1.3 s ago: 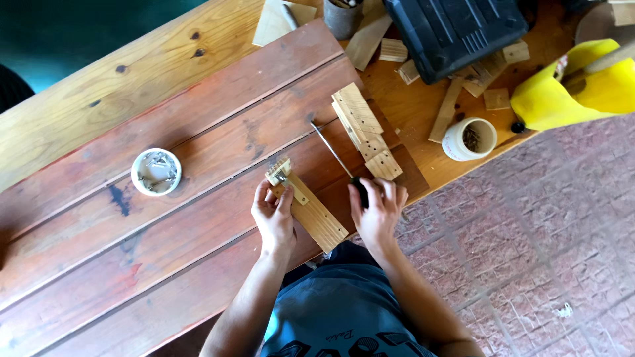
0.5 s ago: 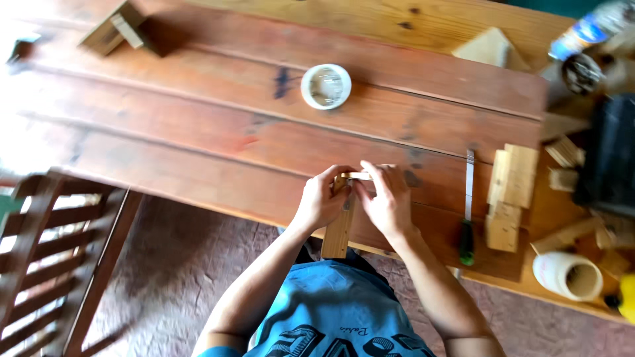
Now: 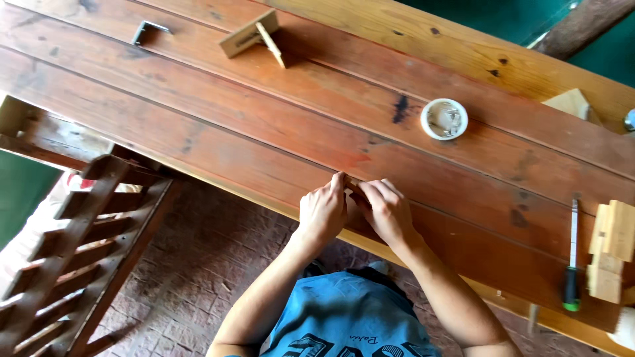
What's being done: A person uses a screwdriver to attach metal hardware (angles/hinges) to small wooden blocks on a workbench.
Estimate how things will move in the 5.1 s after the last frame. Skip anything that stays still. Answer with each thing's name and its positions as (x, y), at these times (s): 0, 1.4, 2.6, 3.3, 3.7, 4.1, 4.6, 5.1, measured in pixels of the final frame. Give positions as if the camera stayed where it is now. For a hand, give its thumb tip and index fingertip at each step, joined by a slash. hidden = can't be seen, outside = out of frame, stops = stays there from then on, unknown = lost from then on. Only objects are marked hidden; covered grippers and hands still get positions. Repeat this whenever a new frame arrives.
joined wooden boards with metal bracket: (350, 188) (252, 62) (251, 67) (253, 63) (252, 64) (251, 61) (251, 63) (245, 60)
left hand: (340, 198)/(341, 177) (242, 64)/(250, 46) (236, 75)/(244, 71) (239, 72)/(244, 66) (242, 72)/(245, 65) (237, 66)/(245, 63) (237, 69)/(244, 62) (236, 75)/(237, 58)
right hand: (355, 198)/(358, 187) (261, 70)/(264, 59) (257, 74)/(259, 64) (257, 76)/(263, 64) (258, 80)/(263, 66) (256, 77)/(260, 64) (255, 80)/(261, 66) (248, 76)/(260, 62)

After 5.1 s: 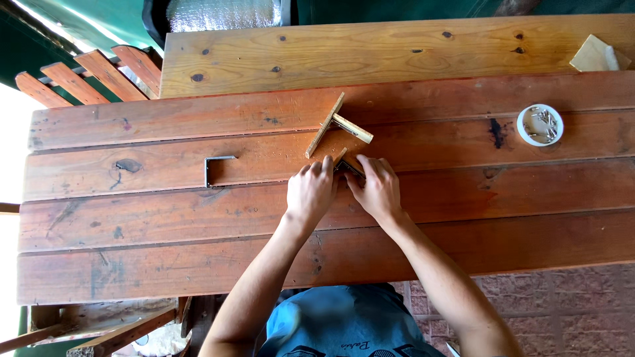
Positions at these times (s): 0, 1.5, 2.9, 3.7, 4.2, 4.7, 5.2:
joined wooden boards with metal bracket: (340, 162) (328, 178) stops
metal angle bracket: (210, 162) (197, 160) (215, 167) (496, 216) (581, 214) (585, 182) (593, 173)
left hand: (332, 178)/(326, 162) (200, 187)/(198, 179) (215, 192)/(207, 187) (463, 226)/(465, 226) (541, 233)/(543, 228) (531, 214)/(556, 196) (552, 201)/(559, 195)
right hand: (347, 174)/(357, 157) (229, 160)/(226, 153) (250, 173)/(244, 175) (513, 240)/(513, 239) (598, 234)/(600, 234) (607, 202)/(607, 198) (614, 190)/(611, 187)

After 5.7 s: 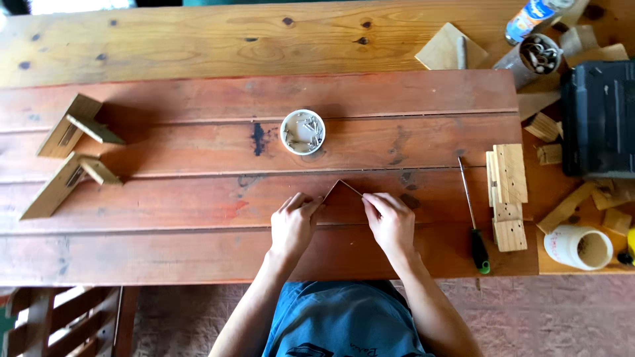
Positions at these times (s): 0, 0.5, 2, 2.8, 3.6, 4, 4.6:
small drilled wooden block: (510, 174) (510, 174) (510, 174) (512, 177) (370, 209) (328, 219) (339, 219)
left hand: (317, 208)/(322, 202) (322, 203)/(320, 200) (466, 247)/(458, 246) (461, 233)/(453, 238) (340, 225)/(338, 232) (300, 223)/(296, 222) (319, 207)/(315, 205)
right hand: (367, 199)/(362, 198) (366, 197)/(363, 196) (524, 266)/(535, 264) (504, 204)/(535, 192) (385, 237)/(401, 220) (349, 235)/(357, 223) (361, 202)/(362, 196)

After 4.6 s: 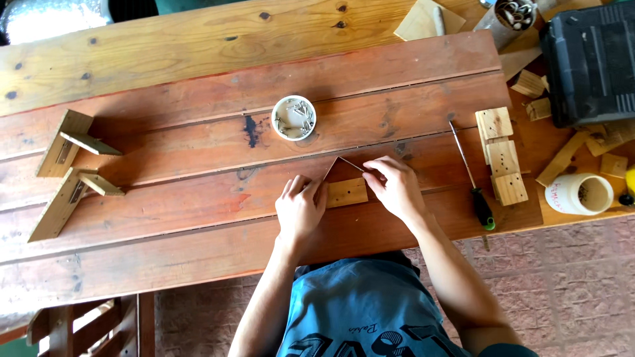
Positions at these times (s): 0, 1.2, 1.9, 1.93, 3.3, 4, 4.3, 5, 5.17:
metal angle bracket: (338, 159) (347, 196) (350, 193) stops
left hand: (324, 183)/(320, 183) (328, 187)/(329, 184) (332, 198)/(332, 194) (332, 198)/(332, 194) (329, 198)/(330, 195) (301, 161)/(301, 154) (287, 137)/(286, 131) (298, 116)/(292, 108) (298, 115)/(293, 109)
right hand: (365, 174)/(364, 168) (355, 200)/(354, 188) (356, 196)/(355, 187) (356, 196)/(355, 186) (356, 196)/(353, 187) (357, 202)/(360, 179) (371, 195)/(368, 174) (380, 181)/(370, 174) (381, 179)/(370, 174)

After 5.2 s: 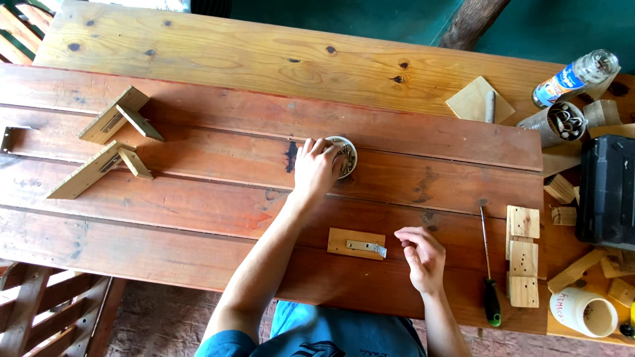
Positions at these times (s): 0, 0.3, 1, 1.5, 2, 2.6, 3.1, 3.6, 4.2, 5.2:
screwdriver with black and green handle: (488, 267) (488, 267) (488, 267) (488, 267) (488, 267) (488, 267) (488, 267) (488, 267) (493, 275) (429, 312)
left hand: (343, 157)/(340, 150) (339, 159)/(340, 154) (364, 238)/(370, 232) (368, 249)/(374, 240) (370, 249)/(375, 240) (370, 260)/(372, 248) (413, 312)/(413, 310) (480, 315)/(485, 299) (493, 300)/(493, 274) (359, 265)/(365, 263)
right hand: (407, 247)/(396, 236) (407, 246)/(397, 235) (408, 246)/(397, 236) (411, 250)/(399, 239) (411, 251)/(399, 240) (410, 251)/(398, 240) (444, 298)/(426, 284) (496, 319)/(501, 314) (490, 311)/(503, 299) (431, 340)/(437, 328)

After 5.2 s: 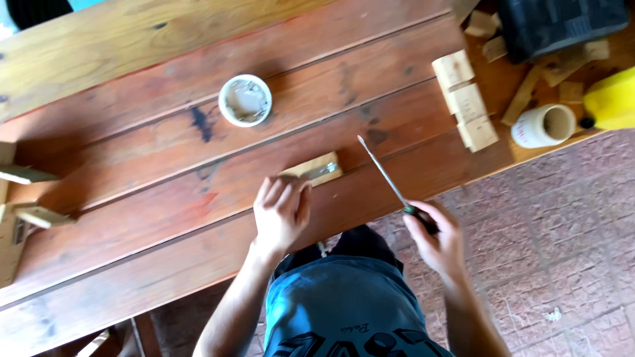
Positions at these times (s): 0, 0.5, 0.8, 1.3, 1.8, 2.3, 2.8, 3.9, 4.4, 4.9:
screwdriver with black and green handle: (399, 195) (370, 216) (370, 212) (369, 215) (371, 222) (366, 215) (366, 211) (363, 206) stops
metal angle bracket: (320, 172) (327, 168) (328, 169) (333, 178) (334, 181) (328, 170) (326, 164) stops
left hand: (307, 186)/(311, 181) (313, 177)/(305, 156) (314, 178)/(307, 162) (317, 182)/(311, 166) (318, 184)/(316, 179) (312, 176)/(311, 175) (311, 173)/(309, 164) stops
right hand: (408, 217)/(410, 204) (386, 235)/(383, 230) (388, 233)/(384, 227) (390, 234)/(384, 227) (392, 242)/(386, 237) (384, 236)/(381, 229) (379, 232)/(381, 219) (377, 230)/(387, 221) (376, 230)/(388, 217) (375, 227)/(380, 218)

